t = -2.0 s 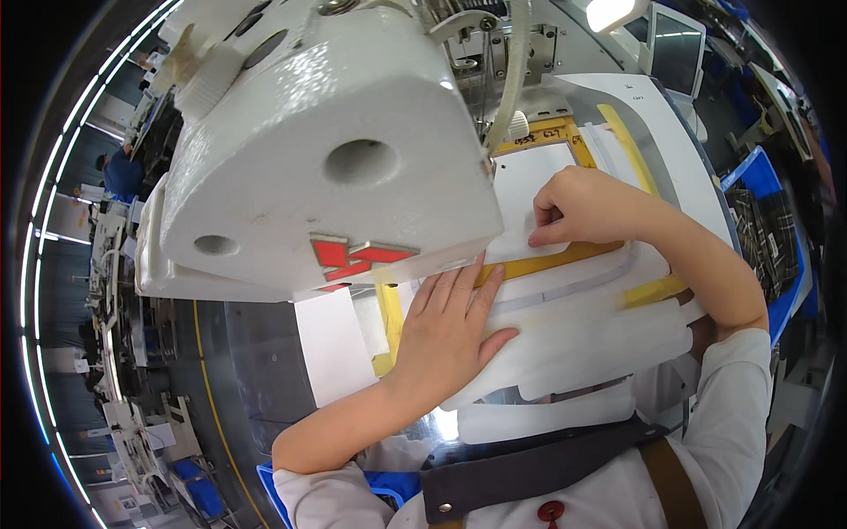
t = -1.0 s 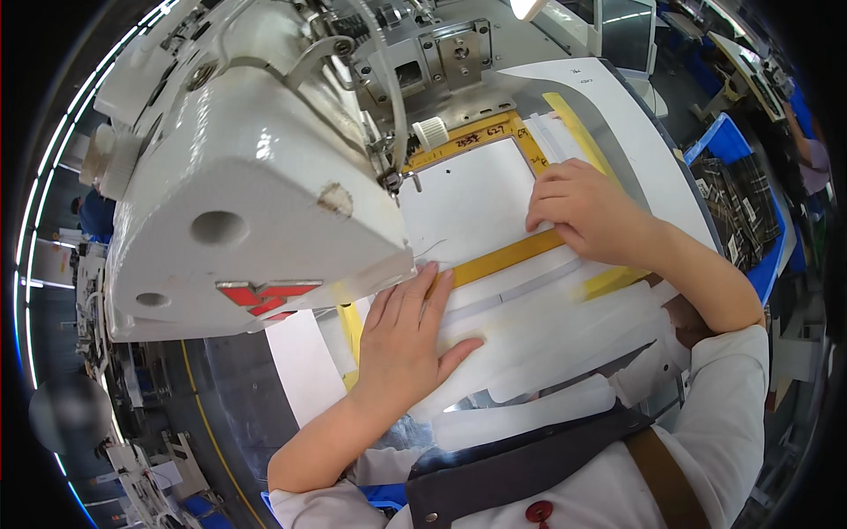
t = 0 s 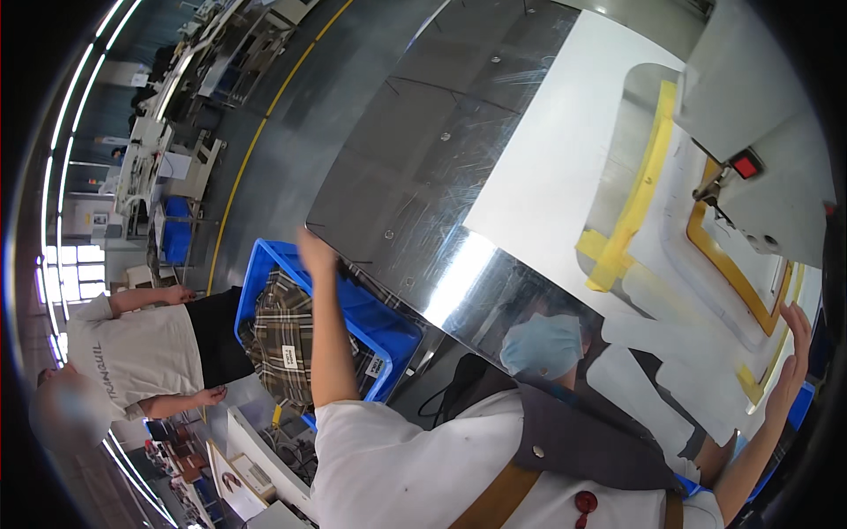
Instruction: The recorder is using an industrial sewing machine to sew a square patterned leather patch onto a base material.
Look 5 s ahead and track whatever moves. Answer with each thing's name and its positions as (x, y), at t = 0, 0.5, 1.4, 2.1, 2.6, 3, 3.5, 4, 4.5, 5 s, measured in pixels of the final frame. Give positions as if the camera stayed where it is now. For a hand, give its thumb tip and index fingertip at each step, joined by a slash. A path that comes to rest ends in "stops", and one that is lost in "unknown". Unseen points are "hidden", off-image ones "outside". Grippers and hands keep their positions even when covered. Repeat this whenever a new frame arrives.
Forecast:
plain plaid fabric panel: hidden hidden (515, 249) (488, 234) (481, 224) (509, 252) (543, 261) (612, 243) (660, 255) (696, 231)
white sewing template with yellow tape: (682, 271) (682, 271) (682, 271) (682, 271) (682, 271) (682, 271) (682, 271) (682, 271) (746, 340) (678, 310)
left hand: (325, 225)/(319, 226) (385, 248)/(387, 248) (585, 192)/(577, 163) (520, 120)/(514, 98) (504, 113)/(497, 96) (533, 117)/(526, 112) (609, 170)/(602, 160) (605, 120)/(609, 97) (637, 123)/(636, 105) (591, 131)/(593, 112)
right hand: (783, 353)/(784, 308) (762, 357)/(752, 314) (677, 319)/(679, 301) (810, 301)/(810, 297) (805, 302)/(806, 297) unknown

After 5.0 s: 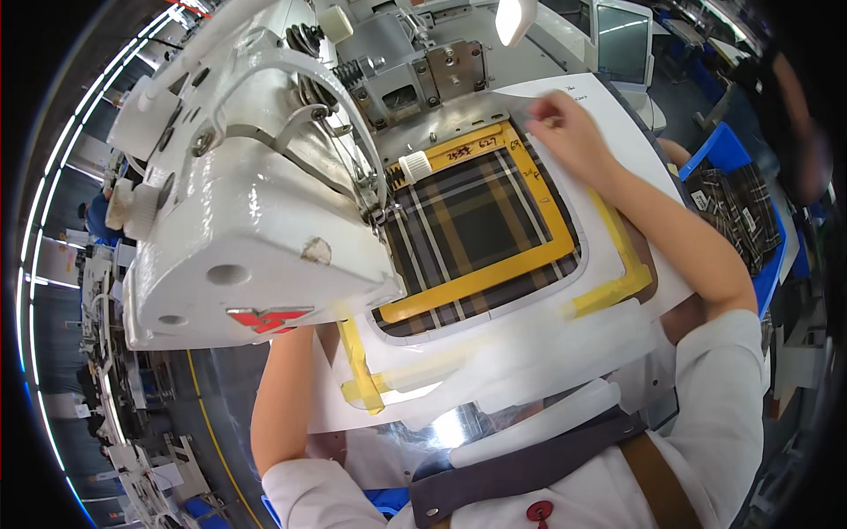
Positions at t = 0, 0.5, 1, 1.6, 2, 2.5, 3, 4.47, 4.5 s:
plaid patch with white brand label: hidden hidden hidden (747, 211) (780, 184) (542, 322) (457, 223) (478, 219) (478, 215)
white sewing template with yellow tape: (496, 321) (496, 318) (475, 327) stops
left hand: (324, 290)/(316, 272) (430, 382)/(419, 330) (410, 378)/(402, 342) (415, 391)/(416, 365) (524, 407)/(538, 340) (494, 348)/(498, 332) (375, 264)/(380, 239) (383, 253)/(384, 233) (383, 253)/(384, 233)
right hand: (527, 119)/(530, 113) (553, 342)/(545, 296) (590, 339)/(584, 294) (761, 203)/(756, 214) (795, 227)/(771, 217) (617, 276)/(584, 279) (493, 201)/(499, 206) (450, 310)/(426, 291) (451, 310)/(426, 291)

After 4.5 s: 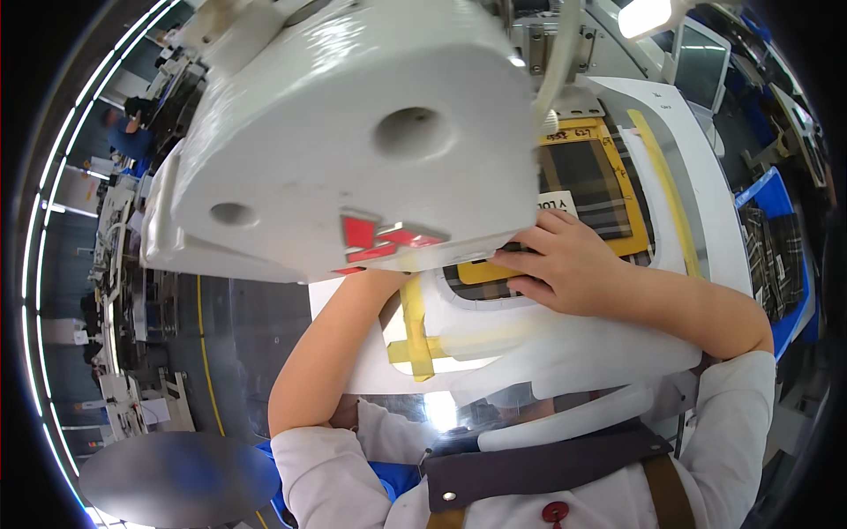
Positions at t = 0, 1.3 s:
plaid patch with white brand label: (562, 193) (547, 218)
right hand: (517, 286)/(496, 260) (530, 202)/(513, 183)

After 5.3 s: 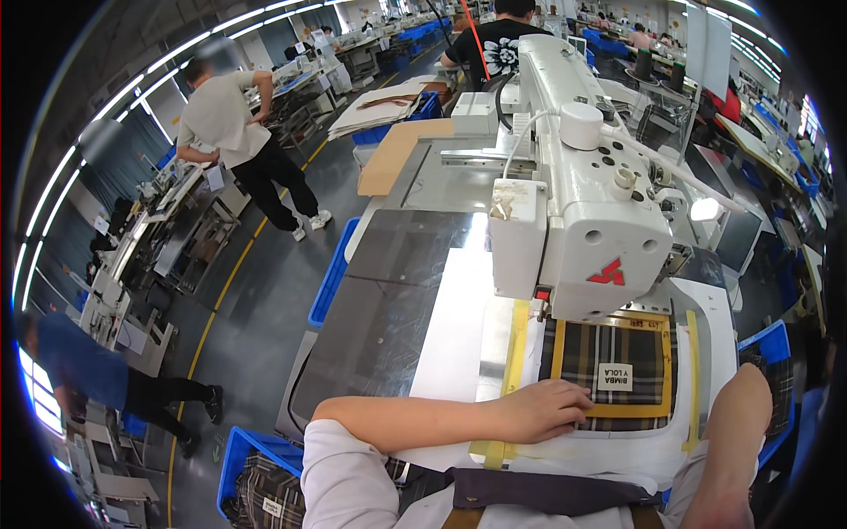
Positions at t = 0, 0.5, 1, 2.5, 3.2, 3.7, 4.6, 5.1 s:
plain plaid fabric panel: (619, 425) (619, 425) (619, 425) (597, 434) (600, 432) stops
left hand: (567, 429)/(576, 419) (567, 430)/(576, 420) (557, 434)/(574, 422) (570, 392)/(584, 354) (561, 387)/(579, 353) (594, 388)/(599, 353) (628, 397)/(638, 355) (634, 397)/(652, 366)

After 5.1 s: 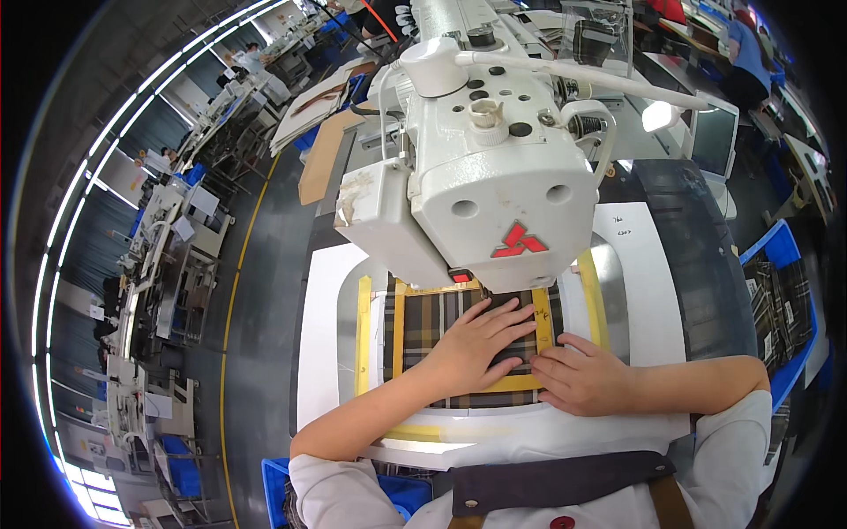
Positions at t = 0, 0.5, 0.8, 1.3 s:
plain plaid fabric panel: (483, 399) (515, 399) (513, 396) (500, 379)
white sewing template with yellow tape: (470, 417) (485, 420) (492, 417) (485, 404)
left hand: (517, 363)/(534, 323) (504, 395)/(518, 368) (503, 402)/(516, 368) (499, 391)/(510, 351)
right hand: (543, 396)/(537, 374) (541, 398)/(536, 374) (541, 394)/(536, 369) (540, 376)/(531, 356)

